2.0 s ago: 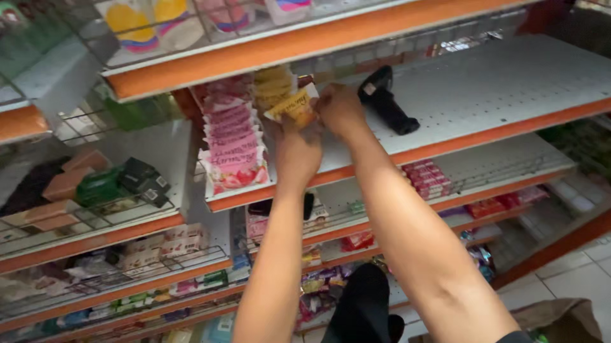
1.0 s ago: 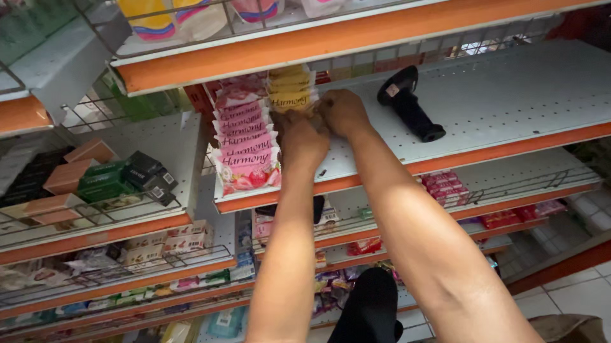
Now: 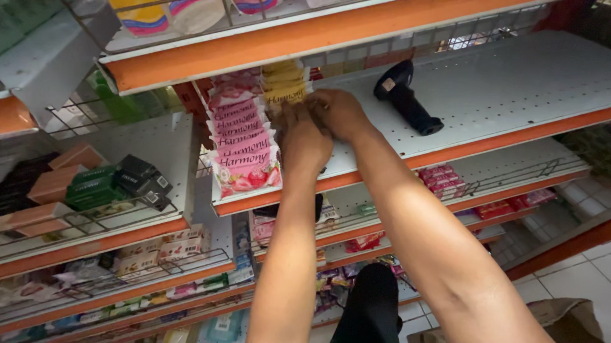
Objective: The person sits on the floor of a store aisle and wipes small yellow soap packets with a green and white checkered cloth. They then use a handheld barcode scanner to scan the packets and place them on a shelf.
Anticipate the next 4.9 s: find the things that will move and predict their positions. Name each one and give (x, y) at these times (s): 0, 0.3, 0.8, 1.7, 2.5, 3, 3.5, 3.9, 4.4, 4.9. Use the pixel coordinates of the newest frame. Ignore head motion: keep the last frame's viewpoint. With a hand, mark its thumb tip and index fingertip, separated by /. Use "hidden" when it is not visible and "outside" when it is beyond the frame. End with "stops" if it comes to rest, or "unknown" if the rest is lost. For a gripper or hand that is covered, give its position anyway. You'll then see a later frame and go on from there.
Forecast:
yellow Harmony soap packet: (287, 102) (303, 99) hidden hidden hidden hidden hidden hidden hidden hidden
yellow Harmony soap packet: hidden hidden hidden hidden outside outside outside outside (564, 339) outside
left hand: (320, 126)/(299, 102) (337, 121)/(328, 100) (508, 279)/(509, 271) outside outside outside outside outside (574, 339)/outside outside
right hand: (313, 108)/(309, 101) (333, 102)/(332, 96) (478, 280)/(470, 277) outside outside outside outside outside outside outside

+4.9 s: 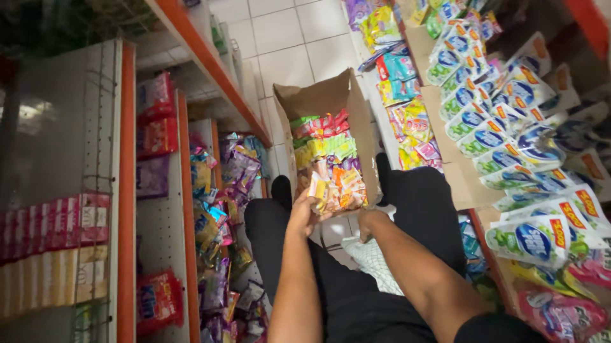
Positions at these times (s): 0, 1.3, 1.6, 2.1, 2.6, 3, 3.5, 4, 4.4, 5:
yellow Harmony soap packet: (318, 191) (333, 202) (335, 202) (332, 203) (334, 201) (331, 196) (330, 200) (329, 202) stops
green and white checkered cloth: (374, 265) (372, 247) (372, 242) (368, 247) (371, 249) (372, 247) (369, 241) (368, 246) stops
left hand: (316, 200)/(319, 184) (329, 201)/(334, 194) (332, 198)/(336, 198) (330, 196)/(334, 196) (323, 191)/(331, 193) (318, 188)/(327, 191) (315, 188)/(324, 188) (316, 185)/(327, 189) (315, 185)/(328, 188) (328, 192)/(332, 196)
right hand: (365, 242)/(369, 227) (351, 188)/(348, 183) (347, 179)/(344, 175) (338, 186)/(345, 191) (341, 187)/(343, 187) (342, 184)/(341, 184) (351, 176)/(356, 176) (339, 190)/(343, 191) stops

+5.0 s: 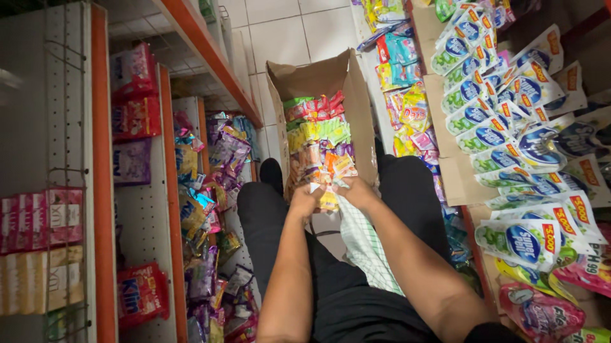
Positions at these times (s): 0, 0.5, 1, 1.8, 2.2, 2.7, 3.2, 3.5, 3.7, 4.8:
yellow Harmony soap packet: (327, 198) (327, 198) (329, 199) (332, 203) (331, 202) (328, 190) (325, 206) (322, 208) (320, 207) (338, 223)
green and white checkered cloth: (364, 242) (364, 243) (363, 242) (365, 245) (367, 244) (367, 234) (360, 256) (359, 262) (363, 263) (371, 268)
left hand: (324, 185)/(328, 189) (322, 185)/(326, 189) (325, 186)/(327, 190) (327, 185)/(332, 192) (328, 188)/(326, 186) (324, 189)/(321, 181) (330, 199)/(330, 196) (322, 198)/(322, 199) (320, 199)/(320, 198) (340, 213)/(343, 209)
right hand: (334, 188)/(338, 184) (332, 189)/(337, 187) (331, 191)/(333, 185) (332, 185)/(336, 183) (332, 190)/(335, 186) (359, 163)/(344, 166) (347, 191)/(347, 195) (342, 202)/(348, 207) (358, 194)/(360, 202) (347, 205)/(348, 206)

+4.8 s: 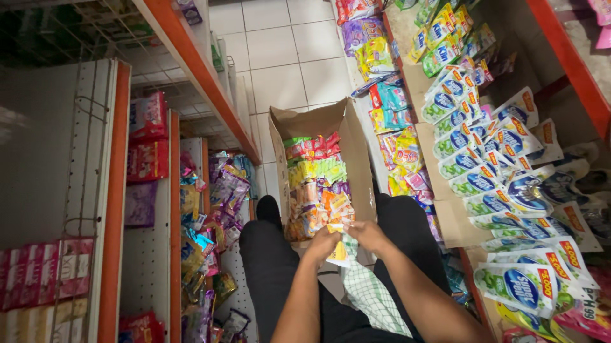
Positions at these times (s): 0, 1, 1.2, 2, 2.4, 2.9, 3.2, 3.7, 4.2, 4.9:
yellow Harmony soap packet: (337, 246) (325, 281) (304, 325) outside outside outside outside (316, 273) (345, 284) (366, 285)
green and white checkered cloth: (368, 289) (361, 297) (354, 302) (336, 273) (336, 273) (336, 273) (336, 273) hidden hidden hidden
left hand: (339, 237)/(342, 232) (332, 266)/(330, 259) (308, 312)/(307, 305) outside outside outside outside/(258, 342) (305, 266)/(307, 255) (349, 277)/(349, 270) (374, 264)/(371, 250)
right hand: (345, 228)/(346, 228) (327, 251)/(327, 253) (299, 288)/(309, 290) outside outside outside unknown

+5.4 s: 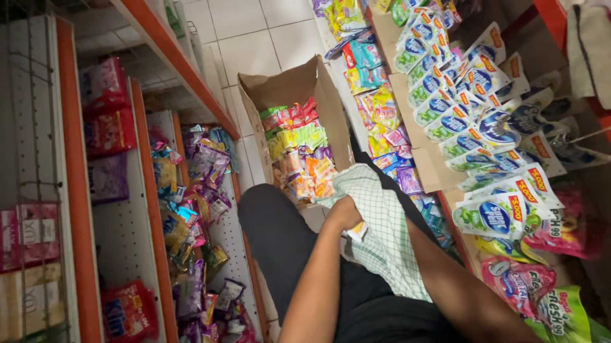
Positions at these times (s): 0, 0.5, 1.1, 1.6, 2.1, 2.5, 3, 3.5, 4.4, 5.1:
yellow Harmony soap packet: (355, 229) (355, 234) (317, 240) (334, 223) (339, 190) (352, 195) (355, 200) (362, 192) (350, 215) (357, 215)
left hand: (364, 214)/(363, 206) (361, 226)/(348, 208) (320, 236)/(312, 234) (342, 221)/(332, 212) (335, 176)/(336, 170) (356, 188)/(363, 202) (350, 182)/(359, 183) (361, 178)/(369, 183) (338, 192)/(349, 191) (344, 194)/(355, 199)

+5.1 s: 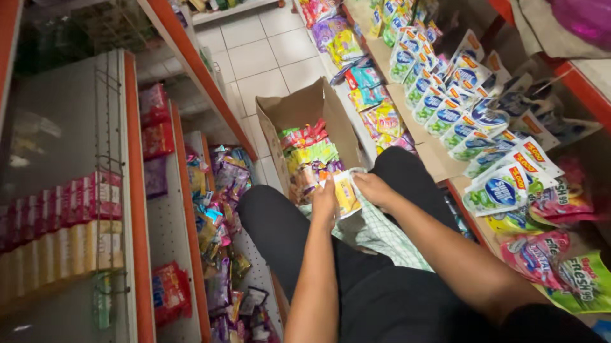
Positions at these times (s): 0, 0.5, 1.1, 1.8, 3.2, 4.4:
yellow Harmony soap packet: (344, 195) (344, 197) (344, 179) (354, 179) (351, 186) (357, 183)
green and white checkered cloth: (377, 232) (377, 229) (373, 227) (372, 218) (376, 219) (376, 222)
left hand: (329, 177)/(341, 182) (329, 178)/(337, 178) (349, 172)/(348, 165) (359, 179)/(359, 168) (356, 180)/(356, 177) (364, 180)/(361, 175)
right hand: (351, 178)/(344, 182) (355, 173)/(351, 180) (350, 162)/(349, 162) (364, 143)/(362, 154) (365, 162)/(355, 160) (357, 163)/(359, 167)

